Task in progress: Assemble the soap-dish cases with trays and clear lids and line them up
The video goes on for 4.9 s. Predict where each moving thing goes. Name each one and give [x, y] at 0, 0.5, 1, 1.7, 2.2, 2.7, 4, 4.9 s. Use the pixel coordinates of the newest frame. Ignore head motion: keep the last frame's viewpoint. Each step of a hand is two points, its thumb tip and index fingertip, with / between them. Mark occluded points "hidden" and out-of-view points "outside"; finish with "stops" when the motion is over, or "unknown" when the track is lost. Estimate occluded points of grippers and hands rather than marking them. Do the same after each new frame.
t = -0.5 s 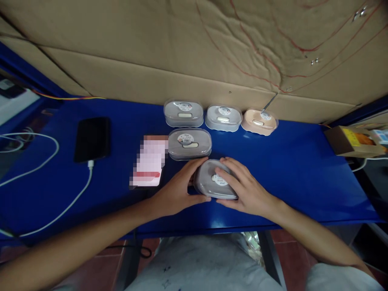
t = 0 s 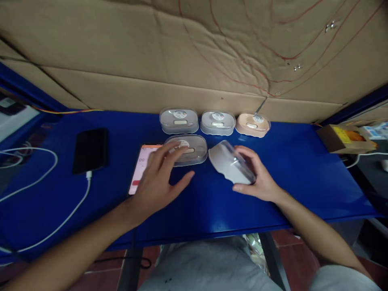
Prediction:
grey slotted soap-dish tray: [231, 163] [228, 164] [221, 170] [230, 164] [302, 142] [288, 120] stops
clear lid with sticker: [234, 160] [230, 161] [221, 168] [230, 161] [305, 139] [289, 117] stops
grey soap-dish case with clear lid: [186, 150] [207, 174] [217, 181] [227, 174] [293, 149] [282, 130] stops
grey slotted soap-dish tray: [218, 124] [218, 124] [218, 124] [218, 124] [218, 124] [218, 124] [212, 182] [211, 181]
clear lid with sticker: [218, 121] [218, 121] [218, 121] [218, 121] [218, 121] [218, 121] [215, 175] [228, 140]
left hand: [191, 173]/[192, 148] [198, 186]/[209, 175] [204, 190]/[201, 159] [201, 187]/[196, 156] [200, 186]/[206, 166] [202, 189]/[207, 182] [205, 201]/[206, 161] [206, 200]/[206, 161]
right hand: [231, 190]/[235, 151] [227, 185]/[233, 153] [223, 197]/[229, 165] [235, 187]/[249, 147] [295, 155]/[330, 132] [288, 128]/[315, 109] [222, 193]/[215, 167] [215, 202]/[207, 184]

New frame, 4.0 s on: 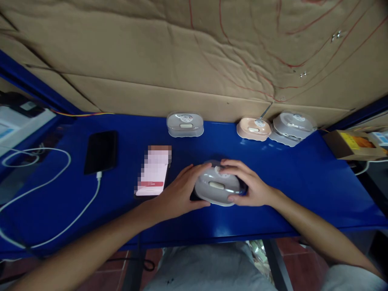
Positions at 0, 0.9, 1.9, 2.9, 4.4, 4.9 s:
grey slotted soap-dish tray: [217, 186] [215, 185] [222, 165] [219, 164] [210, 185] [210, 187]
clear lid with sticker: [221, 179] [233, 144] [233, 144] [233, 144] [235, 157] [212, 185]
left hand: [209, 205]/[212, 164] [211, 203]/[211, 165] [204, 222]/[213, 174] [204, 196]/[209, 186] [197, 167]/[207, 173] [200, 169]/[211, 175]
right hand: [227, 197]/[220, 171] [220, 206]/[212, 188] [226, 183]/[223, 175] [229, 181]/[222, 169] [235, 170]/[234, 150] [216, 212]/[210, 187]

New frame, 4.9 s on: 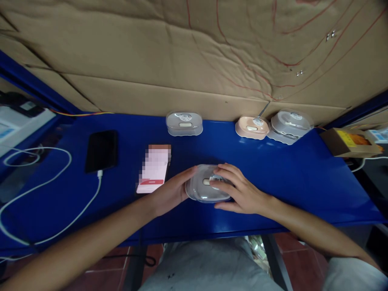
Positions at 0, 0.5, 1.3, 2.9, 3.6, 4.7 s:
grey slotted soap-dish tray: [209, 184] [210, 183] [214, 186] hidden [156, 127] [156, 127]
clear lid with sticker: [211, 182] [212, 181] [215, 186] hidden [155, 123] [155, 123]
grey slotted soap-dish tray: [185, 125] [185, 125] [185, 125] [185, 125] [201, 133] [205, 181]
clear lid with sticker: [184, 121] [184, 121] [184, 121] [184, 121] [202, 130] [224, 136]
left hand: [199, 166]/[210, 172] [204, 182]/[210, 171] [196, 193]/[206, 169] unknown
right hand: [215, 208]/[209, 184] [215, 208]/[209, 182] [239, 212]/[230, 154] [231, 171]/[221, 157] [208, 157]/[205, 143] [222, 190]/[216, 176]

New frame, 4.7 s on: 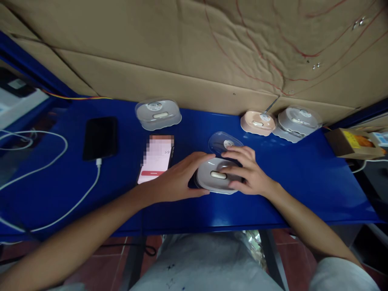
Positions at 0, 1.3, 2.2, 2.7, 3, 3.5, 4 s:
grey slotted soap-dish tray: [218, 175] [225, 146] [214, 162] [209, 158] [209, 158] [211, 170] [214, 165]
clear lid with sticker: [226, 145] [226, 145] [226, 145] [226, 145] [226, 145] [230, 146] [215, 164]
left hand: [208, 194]/[216, 156] [196, 163]/[202, 154] [201, 157]/[207, 154] [196, 149]/[202, 150] [194, 149]/[200, 150] [197, 154]/[207, 157] [196, 149]/[208, 155]
right hand: [227, 185]/[220, 171] [226, 169]/[219, 158] [217, 183]/[207, 172] [218, 175]/[212, 159] [222, 171]/[216, 152] [225, 157]/[228, 140] [217, 185]/[217, 156]

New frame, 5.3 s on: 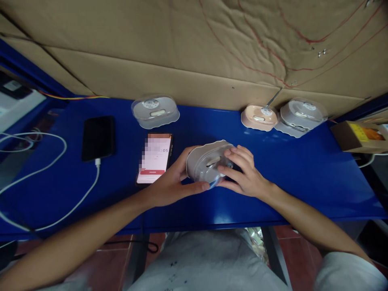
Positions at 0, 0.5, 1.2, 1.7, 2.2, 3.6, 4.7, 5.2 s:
grey slotted soap-dish tray: [209, 161] [208, 161] [193, 122] stops
clear lid with sticker: [212, 164] [209, 159] [193, 118] stops
peach slotted soap-dish tray: [259, 119] [259, 119] [259, 119] [234, 150] [228, 171] [233, 147] [213, 161] [212, 175]
clear lid with sticker: [261, 116] [261, 116] [261, 116] [236, 147] [228, 154] [239, 119] stops
left hand: [209, 185]/[209, 150] [196, 149]/[206, 151] [204, 162]/[210, 166] [212, 177]/[212, 162] [214, 192]/[213, 156] [208, 195]/[215, 182] [203, 157]/[207, 155] [203, 159]/[209, 161]
right hand: [218, 183]/[212, 172] [217, 183]/[212, 158] [209, 131]/[204, 110] [236, 171]/[230, 144] [236, 168]/[233, 144] [234, 164]/[228, 147] [220, 183]/[209, 170] [215, 143]/[207, 124]

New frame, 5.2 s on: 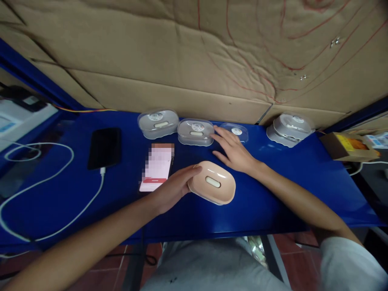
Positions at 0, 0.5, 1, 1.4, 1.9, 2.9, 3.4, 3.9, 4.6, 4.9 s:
grey slotted soap-dish tray: [196, 133] [207, 145] [225, 144] [237, 150] [229, 149] [229, 149] [229, 149] [229, 136] [244, 137] [243, 139]
clear lid with sticker: [196, 130] [207, 141] [226, 141] [239, 146] [231, 146] [231, 146] [231, 146] [231, 132] [246, 134] [245, 135]
peach slotted soap-dish tray: [212, 182] [208, 181] [200, 160] [200, 157] [211, 179] [211, 171] [209, 169] [196, 147] [200, 126] [204, 131]
clear lid with sticker: [233, 133] [233, 133] [233, 133] [233, 133] [242, 129] [215, 171] [212, 167] [199, 147] [202, 124] [206, 127]
left hand: [204, 167]/[209, 169] [201, 167]/[206, 168] [190, 153]/[192, 152] [185, 146]/[190, 146] [199, 161]/[203, 161] [197, 156]/[204, 158] [199, 159]/[201, 159] [196, 152]/[185, 134] [187, 115]/[190, 117] [187, 129]/[188, 124]
right hand: [214, 153]/[207, 135] [214, 158]/[210, 141] [229, 157]/[228, 141] [232, 160]/[232, 145] [243, 141]/[236, 134] [212, 192]/[212, 165] [210, 188]/[205, 164] [223, 167]/[220, 145] [238, 146]/[242, 131] [239, 146]/[242, 135]

